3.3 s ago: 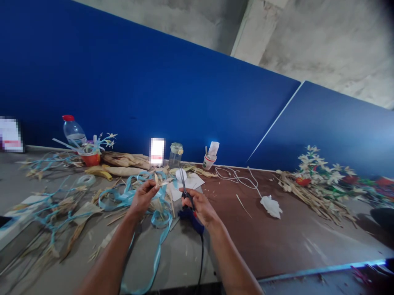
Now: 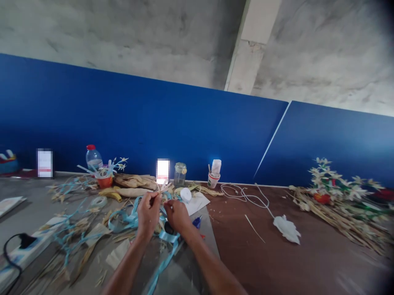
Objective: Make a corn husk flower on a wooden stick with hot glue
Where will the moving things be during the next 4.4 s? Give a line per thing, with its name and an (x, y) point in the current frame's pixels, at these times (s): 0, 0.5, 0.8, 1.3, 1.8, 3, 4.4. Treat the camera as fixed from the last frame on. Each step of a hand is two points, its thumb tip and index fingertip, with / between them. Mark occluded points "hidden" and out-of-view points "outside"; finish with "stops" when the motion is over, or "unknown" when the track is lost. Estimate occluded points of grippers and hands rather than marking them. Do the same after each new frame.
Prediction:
corn husk flower on a stick: (162, 190) (174, 190) (176, 194) (175, 197) stops
left hand: (161, 195)/(160, 198) (175, 196)/(173, 196) (176, 202)/(175, 201) (176, 201)/(174, 205) (177, 203)/(175, 205) unknown
right hand: (166, 205)/(162, 206) (176, 196)/(175, 195) (177, 200)/(177, 200) (177, 201)/(177, 201) (176, 201)/(176, 203) (176, 203)/(176, 202) (182, 202)/(182, 194)

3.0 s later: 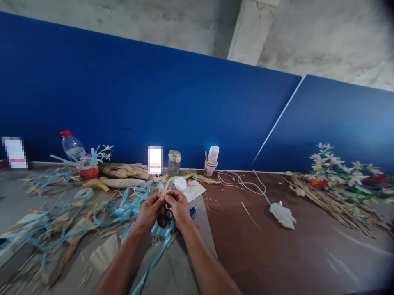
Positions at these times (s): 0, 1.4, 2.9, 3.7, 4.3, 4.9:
corn husk flower on a stick: (164, 189) (163, 190) (172, 198) (173, 199) (153, 188) (150, 188)
right hand: (167, 196)/(167, 196) (173, 196)/(173, 187) (175, 192)/(178, 197) (173, 193)/(176, 197) (177, 187)/(171, 193) (172, 194)/(171, 196)

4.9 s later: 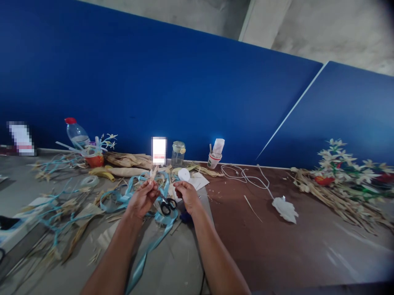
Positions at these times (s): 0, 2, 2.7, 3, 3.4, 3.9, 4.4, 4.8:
corn husk flower on a stick: (154, 177) (156, 177) (164, 183) stops
left hand: (156, 182)/(154, 185) (158, 181)/(160, 184) (170, 188)/(167, 190) stops

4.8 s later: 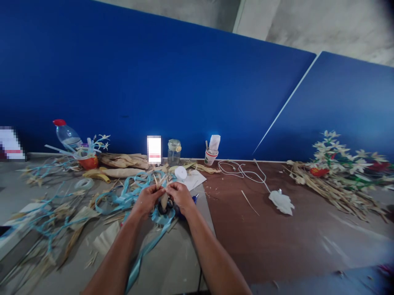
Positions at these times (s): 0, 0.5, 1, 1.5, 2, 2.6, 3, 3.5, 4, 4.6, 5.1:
corn husk flower on a stick: (160, 184) (157, 184) (156, 181) (152, 179) (149, 178) (147, 176) (156, 181) (159, 181) stops
left hand: (168, 189)/(165, 192) (164, 187)/(161, 190) (164, 186)/(161, 189) (160, 184)/(159, 185) (160, 183)/(158, 184) (155, 181)/(152, 183) (163, 184)/(163, 185) (166, 186)/(163, 190) (169, 189)/(163, 193) (169, 188)/(164, 192) (167, 186)/(166, 189)
right hand: (167, 188)/(167, 191) (166, 187)/(166, 191) (180, 177)/(182, 181) (179, 178)/(181, 180) (166, 185)/(168, 187) (166, 188)/(166, 190) (167, 186)/(169, 187) (166, 186)/(167, 188) (175, 180)/(176, 183) (188, 173)/(185, 180) (171, 182)/(172, 185)

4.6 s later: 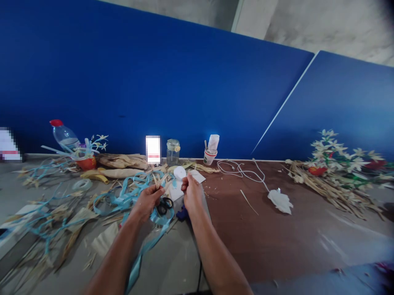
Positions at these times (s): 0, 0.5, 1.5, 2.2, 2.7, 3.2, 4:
left hand: (167, 188)/(163, 192) (165, 187)/(165, 189) (168, 189)/(168, 193) (160, 186)/(164, 191) (165, 191)/(171, 187) (165, 188)/(167, 189) (166, 187)/(163, 192)
right hand: (187, 173)/(184, 180) (170, 182)/(171, 186) (168, 182)/(167, 185) (165, 186)/(166, 186) (164, 186)/(166, 187) (166, 186)/(169, 187) (172, 181)/(172, 185)

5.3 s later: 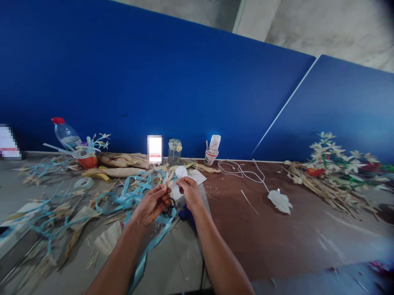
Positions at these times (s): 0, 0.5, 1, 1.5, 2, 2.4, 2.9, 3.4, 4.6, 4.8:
black-handled scissors: (169, 204) (169, 204) (169, 204) (169, 204) (169, 204) (169, 204) (169, 204) (169, 204) (169, 204) (161, 206)
corn husk flower on a stick: (169, 182) (171, 185) (168, 181) (162, 182) (161, 181) (158, 179) (161, 183) (160, 181) (151, 178) (147, 178)
left hand: (168, 189)/(166, 189) (171, 191)/(169, 189) (169, 188)/(170, 185) (166, 186)/(163, 188) (167, 186)/(165, 186) (164, 184)/(165, 185) (169, 188)/(166, 192) (168, 186)/(163, 190) (161, 184)/(158, 187) (157, 182)/(155, 186)
right hand: (178, 180)/(180, 187) (177, 182)/(177, 187) (170, 189)/(173, 192) (165, 195)/(167, 196) (164, 187)/(168, 195) (165, 191)/(170, 194) (163, 197)/(169, 198) (163, 195)/(167, 197) (169, 191)/(168, 196) (166, 201)/(167, 196)

